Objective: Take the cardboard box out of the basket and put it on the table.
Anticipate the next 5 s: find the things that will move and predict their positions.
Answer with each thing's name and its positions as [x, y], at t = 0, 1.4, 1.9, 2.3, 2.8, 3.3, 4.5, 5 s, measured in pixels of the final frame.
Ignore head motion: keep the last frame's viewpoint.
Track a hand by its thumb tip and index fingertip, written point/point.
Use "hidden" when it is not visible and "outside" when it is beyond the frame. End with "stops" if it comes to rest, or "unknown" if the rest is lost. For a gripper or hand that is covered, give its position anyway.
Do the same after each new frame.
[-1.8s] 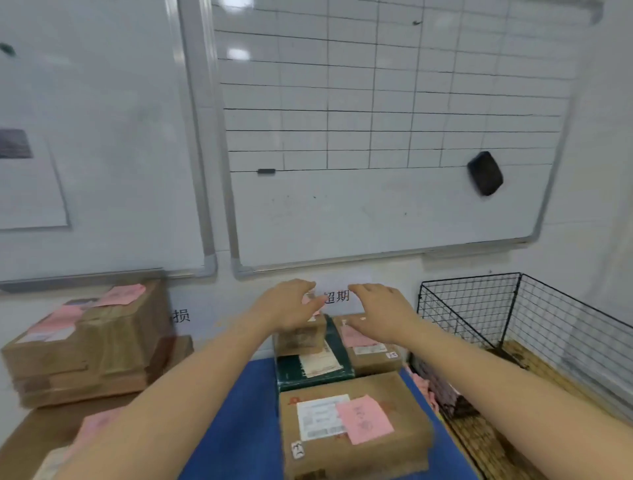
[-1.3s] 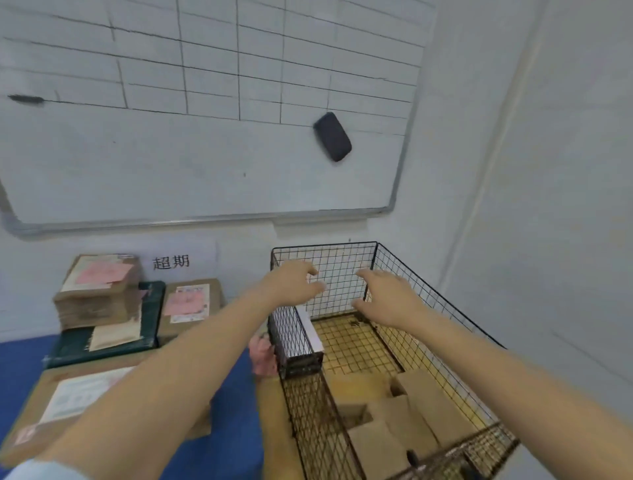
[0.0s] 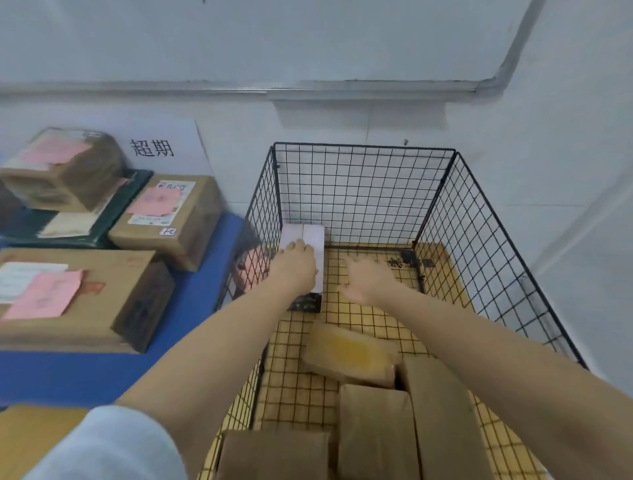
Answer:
white and black YUANMU box: [302, 265] [347, 246] [357, 216] [359, 212] [352, 204] [353, 215] [353, 209] [354, 200]
left hand: [313, 268]/[305, 244] [331, 263]/[327, 236] [330, 153]/[335, 204] [349, 160]/[341, 194] [340, 218]/[327, 181] [333, 226]/[327, 181] [324, 170]/[293, 132] [351, 214]/[323, 166]
right hand: [338, 284]/[344, 259] [356, 292]/[362, 248] [424, 150]/[376, 207] [375, 206]/[380, 205] [378, 236]/[389, 196] [376, 209]/[411, 160] [375, 230]/[398, 202] [357, 203]/[380, 213]

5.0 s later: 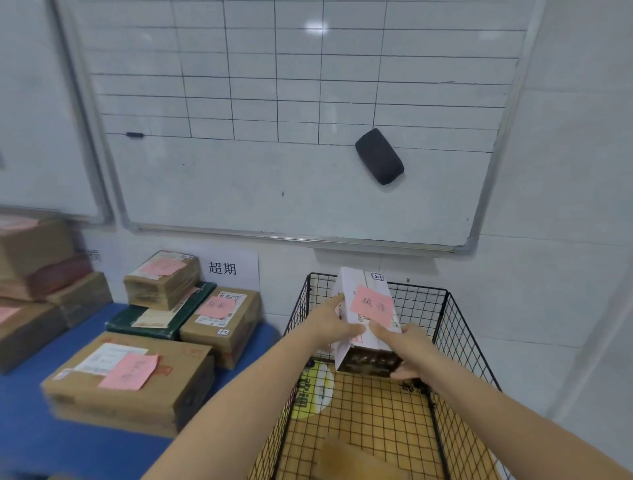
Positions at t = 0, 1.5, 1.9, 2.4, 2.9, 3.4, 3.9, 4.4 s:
white and black YUANMU box: [367, 321] [116, 286] outside outside outside outside stops
left hand: [363, 330]/[345, 294] [99, 276]/[109, 256] outside outside outside outside outside outside
right hand: [368, 323]/[385, 333] [151, 311]/[182, 254] outside outside outside outside outside outside

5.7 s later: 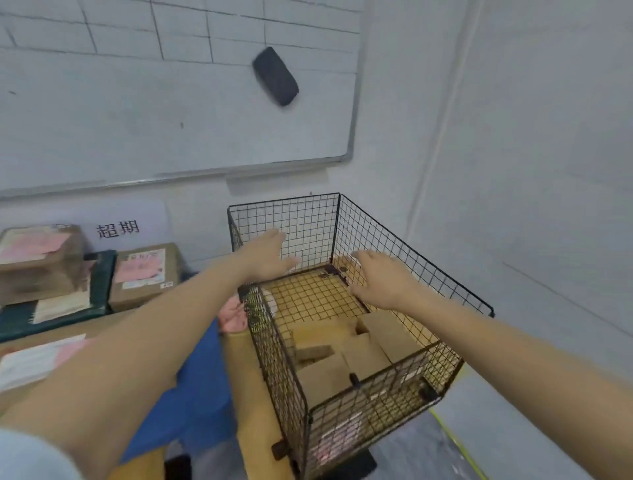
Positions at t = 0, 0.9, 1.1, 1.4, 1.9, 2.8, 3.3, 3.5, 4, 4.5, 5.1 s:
small flat taped cardboard box: [321, 338] [321, 338] [322, 339] [322, 341] [313, 266] [312, 229] [314, 218] [310, 216] [313, 215] [308, 219] [316, 218]
left hand: [300, 256]/[283, 228] [313, 297]/[292, 288] [308, 316]/[289, 313] [315, 323]/[297, 333] [292, 253]/[279, 254] [277, 215]/[277, 214] [308, 225]/[296, 196] [304, 220]/[296, 206] [312, 238]/[306, 216] [303, 232]/[295, 222] [313, 230]/[300, 222]
right hand: [345, 282]/[351, 253] [344, 319]/[347, 312] [339, 327]/[342, 323] [338, 330]/[340, 327] [334, 264]/[341, 246] [321, 248]/[332, 212] [311, 239]/[327, 222] [313, 240]/[322, 222] [311, 236]/[312, 226] [314, 238]/[313, 218] [323, 233]/[321, 218]

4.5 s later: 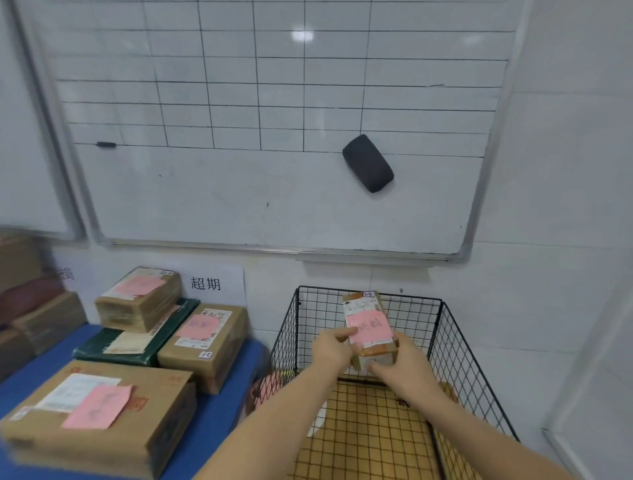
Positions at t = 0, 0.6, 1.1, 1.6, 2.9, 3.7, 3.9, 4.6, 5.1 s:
small flat taped cardboard box: [369, 330] [379, 332] [362, 314] [287, 288] [193, 308] [187, 313] stops
left hand: [358, 346]/[354, 327] [371, 347]/[361, 330] [355, 330]/[347, 315] [274, 299]/[269, 289] [168, 318]/[177, 307] [202, 302]/[206, 284] [252, 307]/[254, 287] [399, 403]/[394, 369] outside/[390, 453]
right hand: [364, 361]/[375, 332] [379, 359]/[387, 334] [403, 366]/[412, 312] [318, 331]/[331, 286] [182, 325]/[186, 312] [215, 308]/[221, 288] [265, 307]/[279, 281] [422, 410]/[427, 380] outside/[407, 456]

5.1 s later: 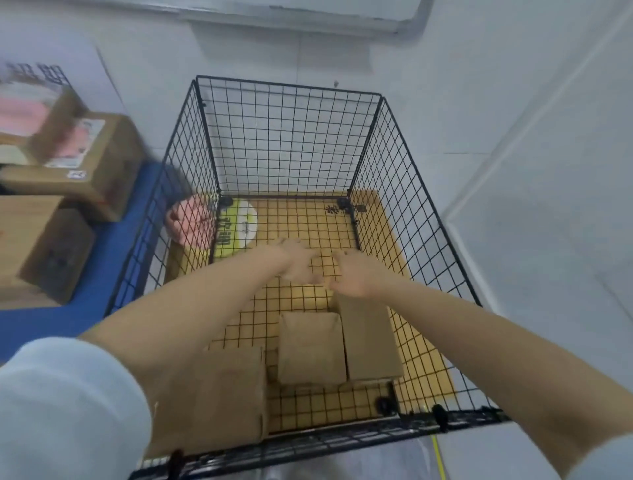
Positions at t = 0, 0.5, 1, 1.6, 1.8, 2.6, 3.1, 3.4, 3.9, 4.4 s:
small cube-shaped cardboard box: [312, 347] [305, 356] [292, 288] [291, 229] [289, 232] [291, 212] [299, 195] [297, 165] [186, 94] outside
left hand: [326, 278]/[317, 248] [295, 347]/[286, 319] [278, 274]/[290, 250] [299, 233]/[267, 188] [292, 233]/[273, 208] [269, 221]/[268, 191] [288, 216]/[282, 183] [284, 174]/[273, 151] [169, 96]/[156, 65] outside
right hand: [325, 281]/[332, 248] [305, 341]/[305, 310] [290, 269]/[305, 247] [296, 248]/[325, 195] [294, 242]/[316, 212] [296, 229]/[316, 198] [311, 215]/[324, 178] [304, 204]/[331, 151] [238, 150]/[269, 73] outside

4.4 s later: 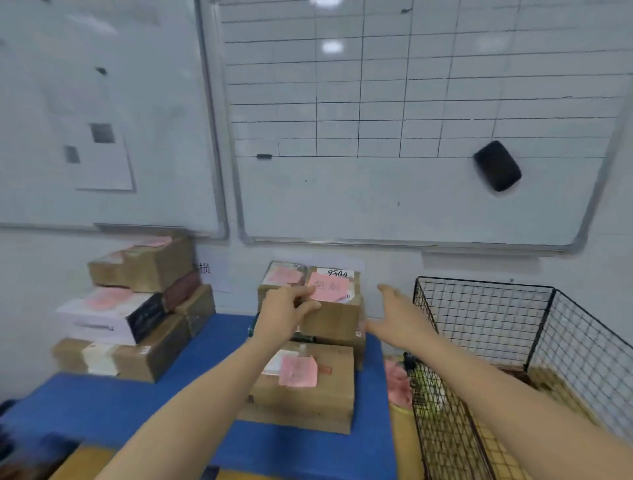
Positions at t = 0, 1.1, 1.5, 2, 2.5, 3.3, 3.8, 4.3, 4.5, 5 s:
small cube-shaped cardboard box: [330, 302] [269, 314] [270, 313] [270, 313] hidden hidden hidden hidden hidden hidden
left hand: [318, 302]/[310, 286] [262, 324]/[255, 297] [273, 314]/[254, 275] [437, 318]/[429, 298] [598, 467]/[565, 432] outside/[576, 472] outside outside outside outside/[566, 473]
right hand: [360, 321]/[376, 285] [272, 329]/[283, 297] [300, 326]/[310, 296] [487, 355]/[492, 324] [617, 479]/[587, 439] outside/[594, 464] outside outside outside outside/[586, 479]

